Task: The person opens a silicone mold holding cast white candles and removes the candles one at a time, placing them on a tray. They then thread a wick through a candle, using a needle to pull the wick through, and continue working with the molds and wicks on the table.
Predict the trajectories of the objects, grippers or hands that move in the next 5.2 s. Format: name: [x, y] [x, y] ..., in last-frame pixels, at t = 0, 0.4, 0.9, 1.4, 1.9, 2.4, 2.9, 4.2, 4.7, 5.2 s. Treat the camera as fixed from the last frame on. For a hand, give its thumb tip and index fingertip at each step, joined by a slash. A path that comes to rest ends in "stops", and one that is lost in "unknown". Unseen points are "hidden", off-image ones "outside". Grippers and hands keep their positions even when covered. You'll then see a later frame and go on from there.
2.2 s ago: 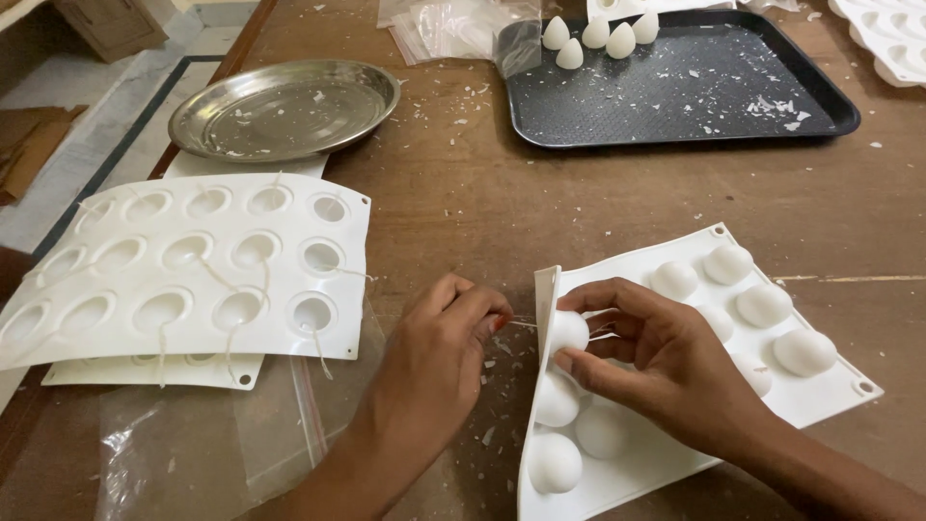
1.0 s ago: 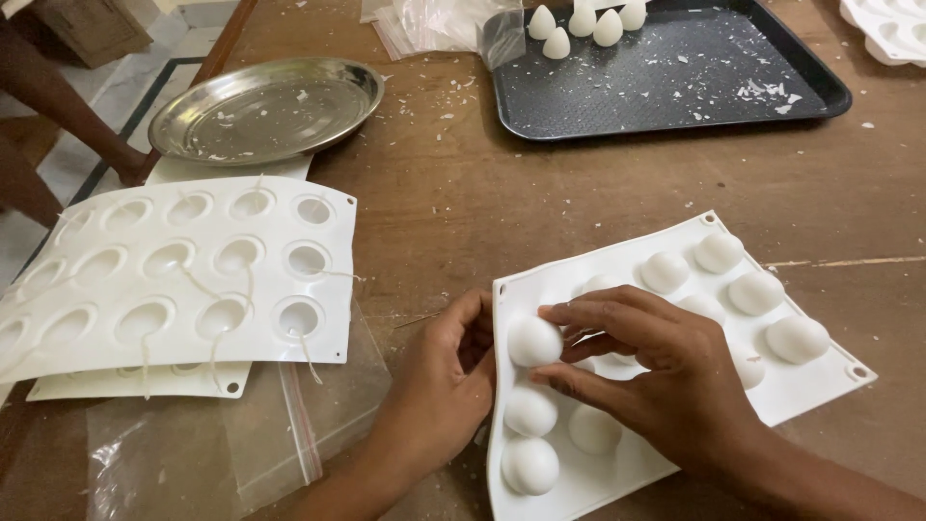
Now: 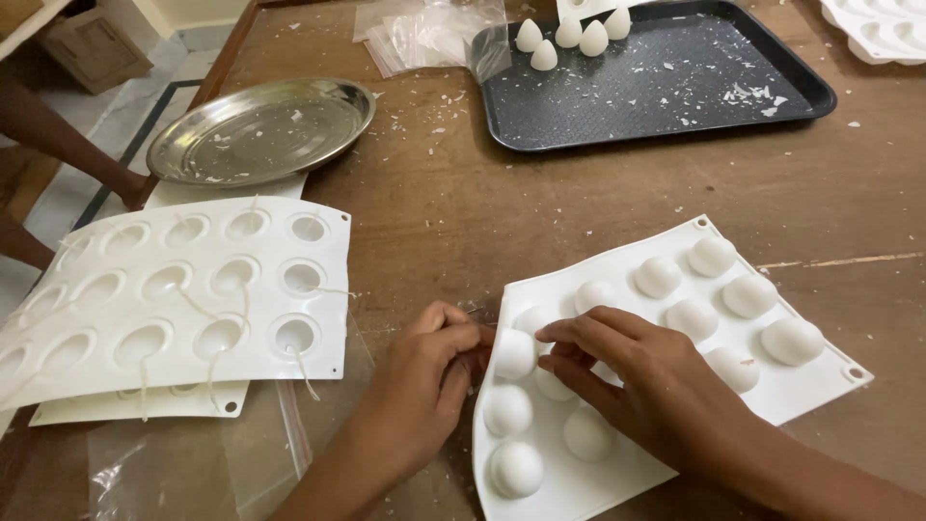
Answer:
short white wick string: hidden hidden hidden hidden hidden [560, 332] hidden hidden hidden [742, 308]
left hand: [469, 358]/[492, 339] [467, 386]/[498, 357] [465, 368]/[492, 340] [488, 369]/[485, 344] [490, 375]/[496, 304] [492, 374]/[502, 317] [496, 367]/[500, 316] [411, 329]/[409, 312] [410, 321]/[398, 306] [410, 332]/[398, 327]
right hand: [559, 370]/[545, 336] [548, 380]/[548, 360] [553, 383]/[547, 357] [539, 395]/[534, 312] [541, 398]/[535, 329] [550, 394]/[537, 325] [560, 352]/[549, 332] [668, 324]/[623, 249] unknown

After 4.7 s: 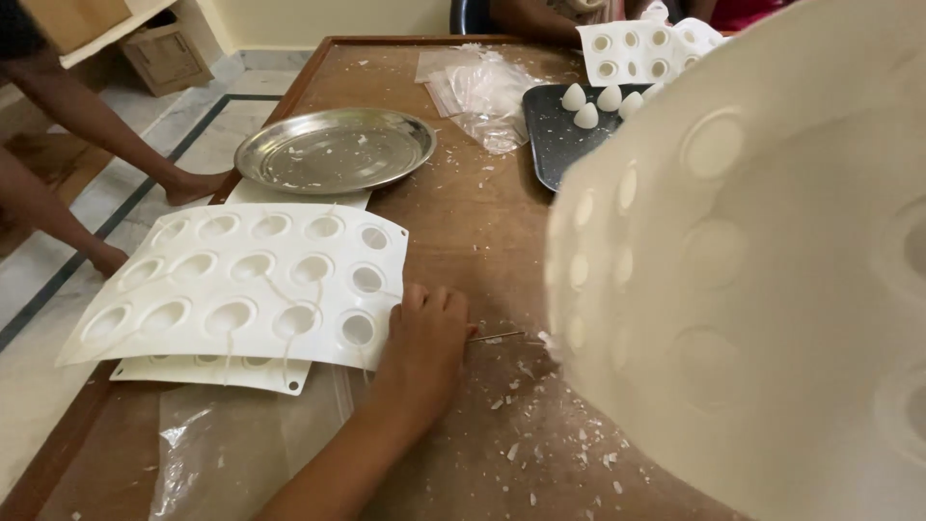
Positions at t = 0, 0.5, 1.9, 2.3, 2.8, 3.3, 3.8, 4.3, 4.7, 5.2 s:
white silicone candle mold: hidden hidden [699, 375] [691, 377] [626, 357] [621, 364] [615, 350] stops
metal needle: [495, 336] hidden hidden hidden hidden hidden hidden [671, 335] [710, 342] [681, 371]
white wick string: hidden [471, 505] [471, 505] [471, 505] [471, 505] [471, 505] [494, 507] [602, 487] [622, 431] [644, 436]
left hand: [470, 330]/[461, 315] [469, 341]/[458, 334] [583, 380]/[562, 333] [564, 374]/[510, 313] [495, 327]/[473, 286] [496, 350]/[458, 313] [541, 355]/[525, 344] [636, 440]/[629, 437] [612, 409]/[611, 414] [630, 403]/[640, 427]

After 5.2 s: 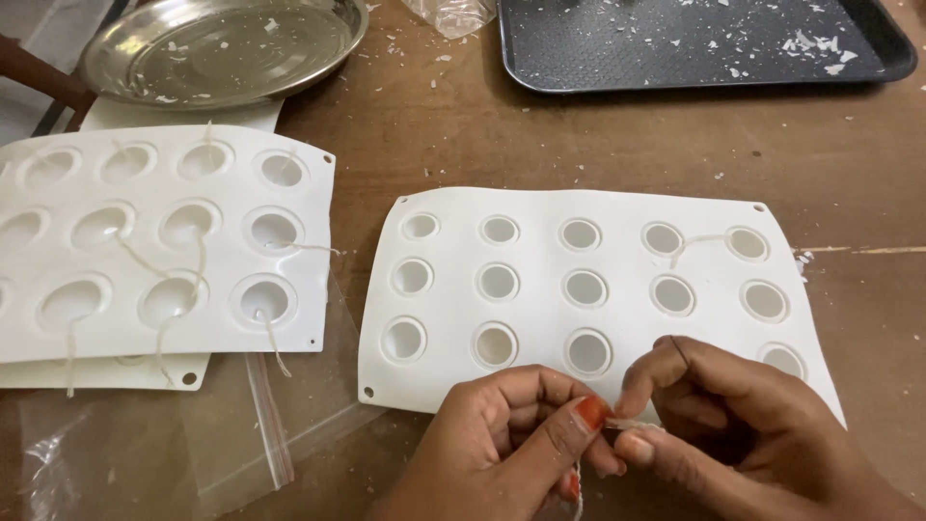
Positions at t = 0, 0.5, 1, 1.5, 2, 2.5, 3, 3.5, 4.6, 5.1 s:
metal needle: [667, 349] [619, 402] [553, 348] [588, 351] [626, 410] [592, 396] [585, 384] [599, 392] hidden [602, 438]
white wick string: [615, 424] [614, 435] [612, 448] [657, 428] [701, 379] [615, 409] [608, 427] hidden [689, 412] [632, 426]
left hand: [592, 404]/[608, 426] [619, 435]/[612, 378] [484, 327]/[493, 328] [513, 340]/[516, 345] [602, 463]/[588, 398] [595, 422]/[611, 379] [596, 426]/[604, 416] [610, 434]/[619, 422] [597, 442]/[600, 427] [616, 472]/[613, 445]
right hand: [633, 449]/[636, 412] [608, 481]/[601, 452] [648, 431]/[655, 428] [683, 375]/[670, 367] [687, 389]/[676, 378] [630, 433]/[634, 427] [617, 440]/[618, 442] [628, 437]/[630, 432] [674, 424]/[677, 396] [638, 434]/[643, 419]

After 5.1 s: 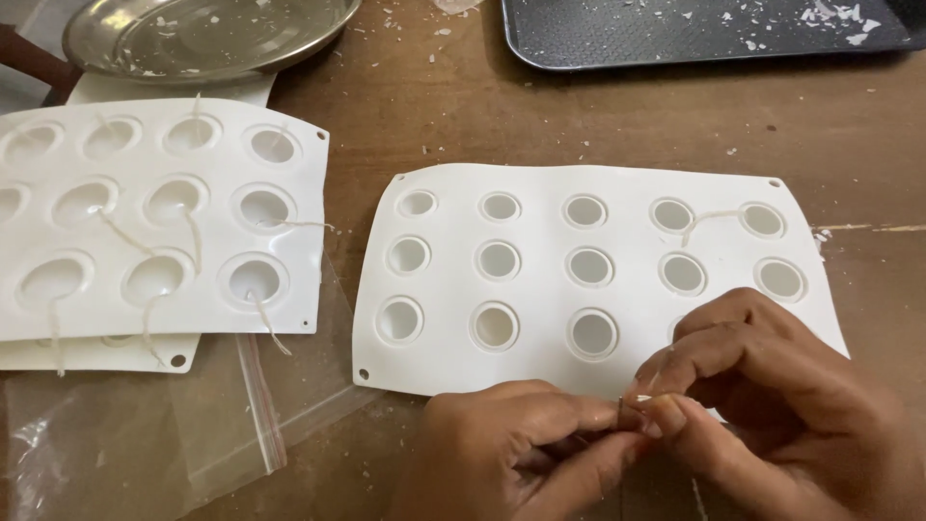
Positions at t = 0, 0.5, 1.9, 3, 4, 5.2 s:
white wick string: [648, 402] [644, 410] [655, 416] [647, 417] [631, 405] [648, 450]
right hand: [657, 410]/[662, 395] [648, 422]/[649, 395] [639, 426]/[650, 400] [637, 422]/[649, 400] [654, 412]/[646, 399] [655, 411]/[657, 406]

